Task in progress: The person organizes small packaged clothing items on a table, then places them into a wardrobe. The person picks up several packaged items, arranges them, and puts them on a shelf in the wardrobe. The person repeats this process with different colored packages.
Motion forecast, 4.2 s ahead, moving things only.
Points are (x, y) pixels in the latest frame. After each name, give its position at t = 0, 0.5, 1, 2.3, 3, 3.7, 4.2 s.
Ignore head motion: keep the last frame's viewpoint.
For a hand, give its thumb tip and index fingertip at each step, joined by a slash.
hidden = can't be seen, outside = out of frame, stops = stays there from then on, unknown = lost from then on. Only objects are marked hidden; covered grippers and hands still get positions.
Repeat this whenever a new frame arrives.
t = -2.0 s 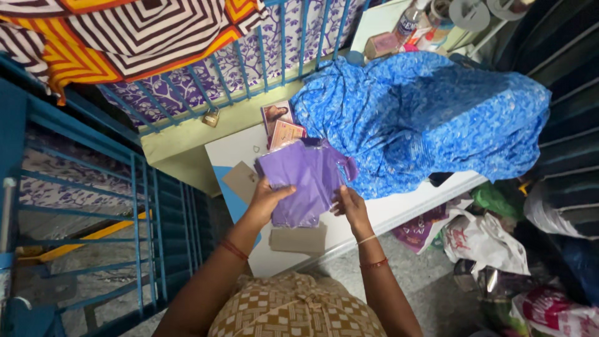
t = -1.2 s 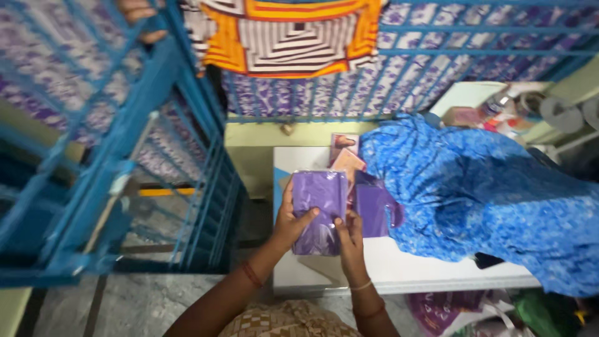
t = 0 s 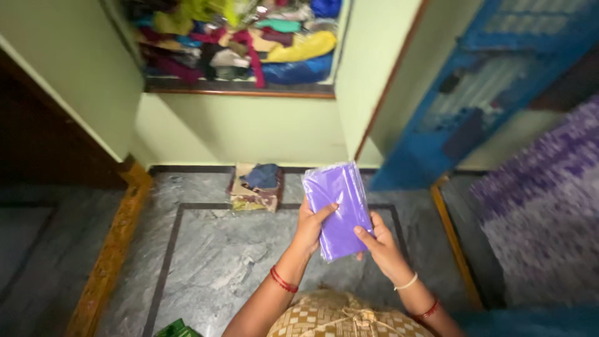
stack of purple cloth packets: (338, 211) (311, 182) (287, 154) outside outside outside outside
left hand: (335, 204)/(330, 186) (308, 181)/(301, 167) (284, 160)/(276, 151) (219, 112)/(227, 102) (218, 96)/(225, 87) outside (255, 45)/(233, 8)
right hand: (358, 228)/(355, 218) (331, 191)/(328, 184) (303, 170)/(310, 149) outside outside outside (283, 35)/(281, 14)

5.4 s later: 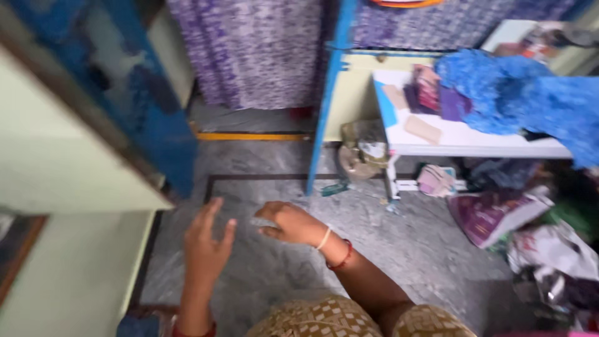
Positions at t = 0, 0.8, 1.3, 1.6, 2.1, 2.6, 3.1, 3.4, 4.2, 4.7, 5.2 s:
purple cloth packet: (454, 105) (454, 105) (454, 105) (454, 105) (460, 94) (454, 88) (475, 88) (490, 72) (490, 69) (452, 97) (436, 74)
beige cardboard insert: hidden hidden hidden hidden hidden hidden hidden hidden hidden outside (448, 118)
left hand: (234, 222)/(220, 201) (423, 183)/(424, 159) (438, 124)/(438, 107) (435, 116)/(436, 102) (437, 104)/(437, 92) (443, 110)/(438, 106) (460, 97)/(460, 96) (462, 94)/(463, 93) (464, 83)/(476, 79) (437, 102)/(434, 100) (427, 82)/(426, 77)
right hand: (261, 232)/(258, 215) (427, 207)/(430, 196) (449, 160)/(456, 155) (443, 155)/(448, 153) (446, 119)/(460, 106) (456, 118)/(458, 108) (498, 88)/(510, 77) (502, 78)/(510, 66) (496, 77)/(498, 74) (538, 78)/(543, 78) (437, 151)/(441, 154)

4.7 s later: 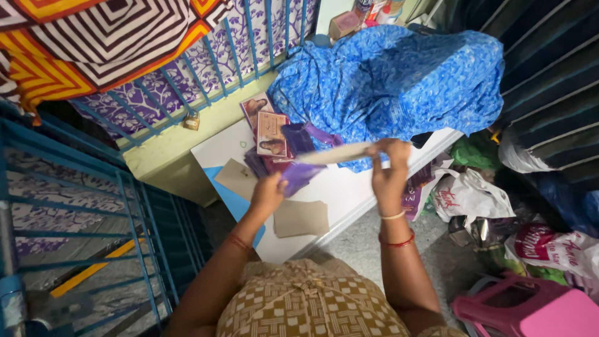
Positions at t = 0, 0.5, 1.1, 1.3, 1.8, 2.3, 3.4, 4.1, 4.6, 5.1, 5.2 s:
purple cloth packet: (299, 175) (264, 160) (265, 176) (260, 185) (271, 176) (304, 180) (266, 176) (265, 169) (283, 177) stops
purple cloth packet with loose wrapper: (324, 137) (324, 137) (330, 137) (327, 137) (293, 150) (304, 155) (269, 157) (264, 152) (285, 162) stops
beige cardboard insert: (337, 154) (302, 217) stops
left hand: (287, 180)/(282, 176) (262, 167)/(258, 160) (259, 178)/(238, 158) (253, 187)/(238, 165) (279, 176)/(274, 170) (302, 158)/(299, 151) (260, 160)/(261, 153) (248, 153)/(252, 149) (275, 157)/(278, 155) (273, 153)/(282, 158) (272, 151)/(281, 159)
right hand: (371, 151)/(376, 152) (321, 209)/(327, 208) (340, 144)/(350, 138) (336, 141)/(345, 139) (313, 176)/(314, 176) (318, 185)/(315, 178) (304, 186)/(302, 184) (322, 172)/(319, 171) (309, 175)/(308, 167) (298, 191)/(299, 180) (297, 192)/(302, 185)

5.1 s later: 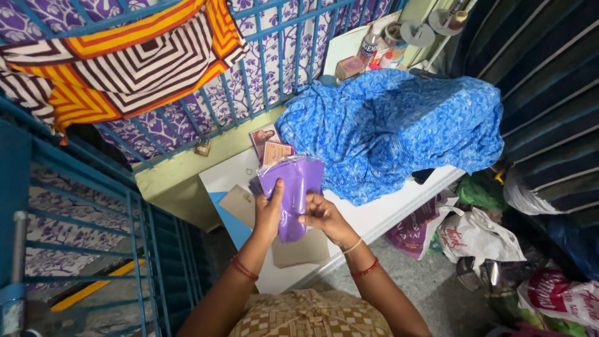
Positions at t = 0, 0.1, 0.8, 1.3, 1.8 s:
purple cloth packet: (288, 204) (287, 204) (295, 191) (239, 191) (232, 222)
purple cloth packet with loose wrapper: (292, 192) (290, 192) (295, 187) (238, 188) (230, 218)
left hand: (280, 182)/(288, 187) (279, 180)/(286, 188) (289, 185)/(282, 172) (236, 190)/(229, 177) (234, 220)/(230, 206)
right hand: (302, 220)/(303, 209) (301, 221)/(306, 214) (305, 204)/(308, 201) (335, 189)/(339, 190) (314, 194)/(313, 188)

